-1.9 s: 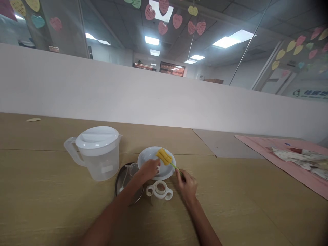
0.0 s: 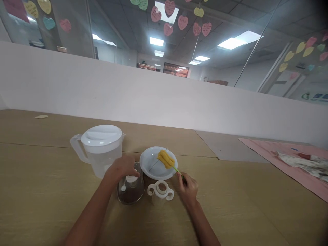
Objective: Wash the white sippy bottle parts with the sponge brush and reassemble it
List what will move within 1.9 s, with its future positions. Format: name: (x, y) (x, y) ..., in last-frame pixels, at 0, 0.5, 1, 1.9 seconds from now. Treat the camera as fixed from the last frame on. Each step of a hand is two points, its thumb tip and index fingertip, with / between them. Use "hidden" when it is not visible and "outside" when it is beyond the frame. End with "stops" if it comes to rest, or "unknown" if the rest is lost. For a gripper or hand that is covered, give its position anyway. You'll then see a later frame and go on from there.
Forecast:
yellow sponge brush with green handle: (172, 165) (173, 165) (177, 165) (179, 140)
sippy bottle body with white handles: (161, 191) (161, 191) (162, 190) (151, 150)
left hand: (139, 173)/(132, 172) (145, 172)/(142, 173) (159, 202)/(166, 186) (156, 156)/(153, 143)
right hand: (179, 175)/(179, 176) (180, 175)/(179, 176) (182, 175)/(182, 176) (186, 151)/(185, 151)

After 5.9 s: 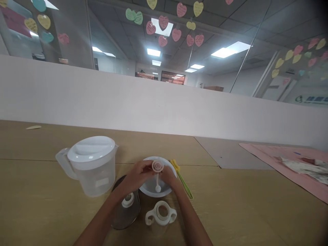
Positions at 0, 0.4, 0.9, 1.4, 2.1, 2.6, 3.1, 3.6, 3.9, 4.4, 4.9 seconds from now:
weighted straw with round top: (158, 171) (157, 166) (157, 165) (156, 163) (159, 165) (161, 167) (156, 163) (169, 164) (167, 165) (161, 160) (157, 163)
thin wire straw brush: hidden (186, 148) (180, 151) (176, 153) (172, 158) (172, 158) (178, 158) (185, 159) (179, 154) (179, 161) (165, 161)
left hand: (160, 171)/(162, 171) (155, 164)/(160, 164) (158, 165)/(162, 162) (159, 163)/(163, 161) (159, 166)/(162, 165) (164, 168)/(169, 169) (162, 164)/(167, 165) (164, 167)/(166, 177) (164, 167)/(167, 176) (156, 164)/(156, 174) (155, 165)/(157, 169)
right hand: (162, 170)/(159, 172) (179, 152)/(180, 158) (174, 158)/(170, 163) (171, 160)/(165, 164) (184, 159)/(192, 142) (174, 157)/(172, 149) (161, 159)/(156, 155) (193, 155)/(192, 156) (178, 154)/(172, 162) (192, 149)/(188, 155) (163, 165)/(160, 162)

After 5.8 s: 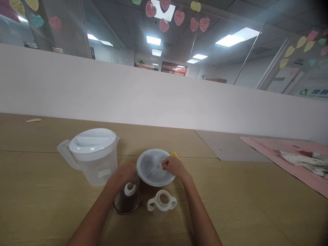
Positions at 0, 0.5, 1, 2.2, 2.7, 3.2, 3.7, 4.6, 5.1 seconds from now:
white screw collar with nipple: (130, 189) (130, 189) hidden (156, 170) (164, 168) (163, 159) (181, 164) (184, 168) (182, 169)
weighted straw with round top: (155, 164) (155, 168) (167, 156) (165, 201) (165, 201) (165, 201) hidden hidden hidden
right hand: (165, 168)/(162, 167) (158, 171)/(157, 173) (168, 158)/(165, 163) (150, 177)/(148, 151) (154, 171)/(147, 153) (157, 158)/(157, 154) (174, 156)/(174, 160) (176, 160)/(184, 170) (175, 162)/(176, 167)

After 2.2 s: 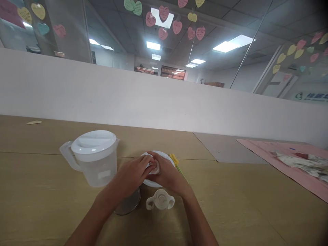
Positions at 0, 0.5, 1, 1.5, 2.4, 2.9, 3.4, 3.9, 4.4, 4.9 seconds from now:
white screw collar with nipple: (153, 166) (160, 164) (160, 158) (176, 162) (178, 166) (177, 167) (171, 182) (158, 189) (157, 196) (156, 198)
left hand: (151, 165)/(152, 166) (151, 163)/(153, 164) (151, 174)/(158, 160) (160, 205)/(164, 200) (167, 201)/(162, 205) (164, 200)/(161, 200) (156, 197)/(159, 189) (155, 203)/(161, 186) unknown
right hand: (148, 177)/(147, 152) (152, 171)/(146, 154) (156, 158)/(156, 155) (171, 156)/(171, 160) (173, 160)/(180, 169) (172, 162)/(173, 167) (170, 181)/(167, 178) (162, 189)/(155, 187) (162, 190)/(153, 197) (155, 188)/(156, 188)

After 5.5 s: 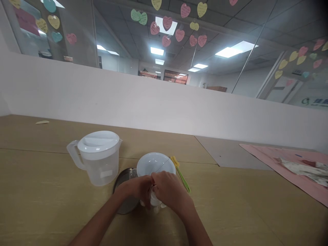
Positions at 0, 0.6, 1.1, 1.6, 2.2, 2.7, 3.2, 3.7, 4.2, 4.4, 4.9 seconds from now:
white screw collar with nipple: (155, 198) (153, 198) (156, 192) (156, 192) (156, 192) (156, 192) (158, 194) (159, 195) (159, 192) stops
clear plastic bottle cap: (133, 174) (133, 174) (134, 176) (148, 169) (158, 184) (159, 186) (159, 183) (162, 181) (174, 163) (167, 169) (156, 166)
left hand: (147, 209)/(159, 192) (149, 211)/(158, 194) (135, 179)/(143, 168) (144, 179)/(152, 163) (155, 193)/(160, 184) (153, 205)/(160, 179) (153, 204)/(161, 189) stops
right hand: (160, 186)/(156, 187) (155, 192)/(152, 186) (164, 173)/(159, 178) (169, 181)/(163, 168) (162, 196)/(163, 186) (164, 198)/(161, 182) (157, 193)/(159, 183) (159, 187)/(160, 184) (177, 171)/(172, 159) (168, 176)/(166, 166) (164, 176)/(162, 179)

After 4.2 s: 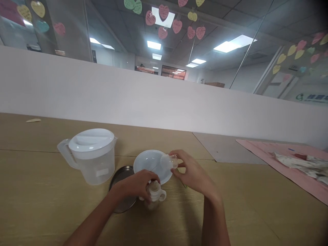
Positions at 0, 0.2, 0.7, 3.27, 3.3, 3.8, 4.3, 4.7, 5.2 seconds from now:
sippy bottle body with white handles: (153, 200) (153, 199) (153, 199) (152, 197) (152, 197) (147, 202) stops
white screw collar with nipple: (155, 190) (155, 190) (154, 189) (160, 173) (161, 171) (171, 156) (173, 154) (156, 165) (154, 166)
clear plastic bottle cap: (169, 163) (162, 168) (150, 166) (150, 166) (150, 166) (150, 166) (150, 166) hidden hidden
left hand: (151, 204)/(159, 186) (152, 204)/(159, 187) (149, 205)/(159, 185) (147, 207)/(156, 191) (147, 207)/(157, 190) (161, 165)/(164, 168) (153, 172)/(155, 170) (166, 170)/(167, 158) (165, 174)/(164, 159)
right hand: (173, 169)/(168, 156) (165, 174)/(162, 164) (160, 174)/(158, 177) (167, 168)/(159, 167) (168, 166)/(161, 165) (180, 151)/(178, 149) (183, 150)/(180, 149) (159, 159)/(156, 159) (160, 161)/(156, 159)

